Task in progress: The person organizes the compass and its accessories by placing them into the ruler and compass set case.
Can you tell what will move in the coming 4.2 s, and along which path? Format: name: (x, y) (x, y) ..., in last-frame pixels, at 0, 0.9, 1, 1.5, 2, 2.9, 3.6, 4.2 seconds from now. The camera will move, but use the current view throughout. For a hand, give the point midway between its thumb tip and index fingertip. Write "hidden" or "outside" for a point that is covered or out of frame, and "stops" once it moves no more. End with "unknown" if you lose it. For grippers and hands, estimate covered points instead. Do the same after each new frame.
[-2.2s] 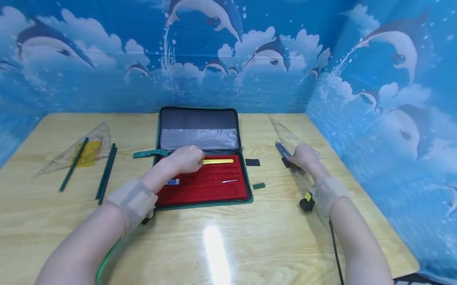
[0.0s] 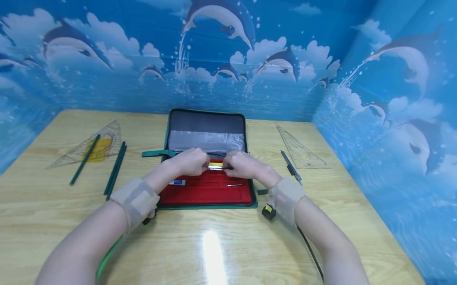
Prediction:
left hand: (205, 171) (199, 171) stops
right hand: (224, 170) (217, 172) (216, 172) (218, 173) (235, 173) (234, 173) (236, 176) (277, 161)

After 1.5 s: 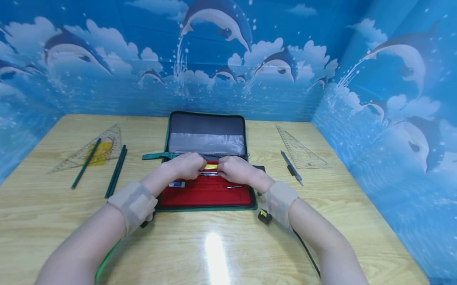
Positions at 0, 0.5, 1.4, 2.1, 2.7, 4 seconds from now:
right hand: (218, 174) (235, 175) (234, 175) (236, 177) (277, 161) (301, 174)

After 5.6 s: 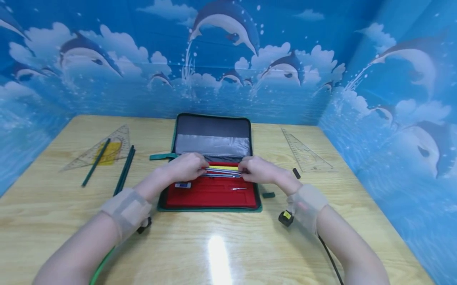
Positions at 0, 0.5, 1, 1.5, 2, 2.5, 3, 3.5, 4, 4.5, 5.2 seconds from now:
silver compass: (225, 172) (220, 178) (220, 181) stops
small dark lead case: (296, 173) (296, 173) (296, 173) (296, 173) (296, 173) (296, 173) (296, 173) (296, 173) (295, 172) (273, 170) (232, 182)
left hand: (208, 171) (203, 178) (204, 181) (205, 183) (205, 184) (206, 183) (205, 183) (204, 184) (205, 184) (204, 183) (214, 180)
right hand: (240, 174) (235, 181) (233, 183) (232, 182) (235, 182) (234, 183) (252, 172) (295, 167) (300, 178) (276, 174) (233, 185)

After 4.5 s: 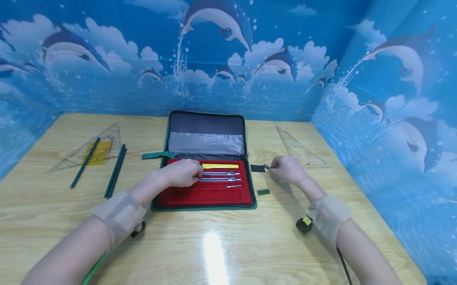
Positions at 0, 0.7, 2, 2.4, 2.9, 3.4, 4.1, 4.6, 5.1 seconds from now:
small dark lead case: (268, 167) (227, 180) (198, 184) stops
left hand: (199, 181) (208, 178) (193, 187) stops
right hand: (271, 171) (228, 182) (199, 186) (199, 186) (200, 184) (199, 186) (246, 164) (258, 167) (259, 169)

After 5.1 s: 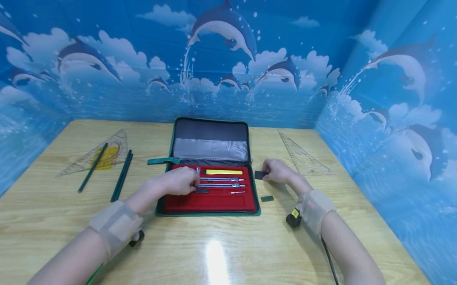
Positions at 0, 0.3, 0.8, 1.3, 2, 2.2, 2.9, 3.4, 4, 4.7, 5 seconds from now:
flat black rectangular piece: (261, 175) (263, 170) (245, 144) (234, 137) (229, 136) (228, 135) (226, 133) (227, 134) (227, 140) hidden hidden
left hand: (196, 190) (196, 191) (195, 178) (168, 139) (171, 146) stops
right hand: (263, 175) (265, 167) (248, 142) (236, 134) (231, 133) (230, 132) (229, 129) (230, 134) (228, 138) (228, 146) (229, 144)

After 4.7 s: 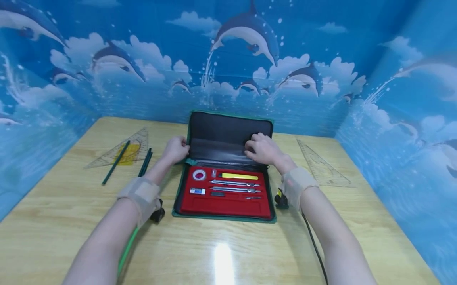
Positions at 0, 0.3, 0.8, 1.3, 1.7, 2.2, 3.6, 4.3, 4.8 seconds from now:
small green sharpener: (281, 206) (281, 206) (281, 206) (281, 206) (281, 206) (281, 206) (235, 191) (231, 194) (232, 196)
left hand: (186, 145) (187, 145) (187, 145) (187, 145) (187, 143) (187, 143) (233, 195) (228, 196) (228, 196)
right hand: (245, 151) (246, 148) (292, 145) (308, 159) (288, 167) (282, 205) (238, 195) stops

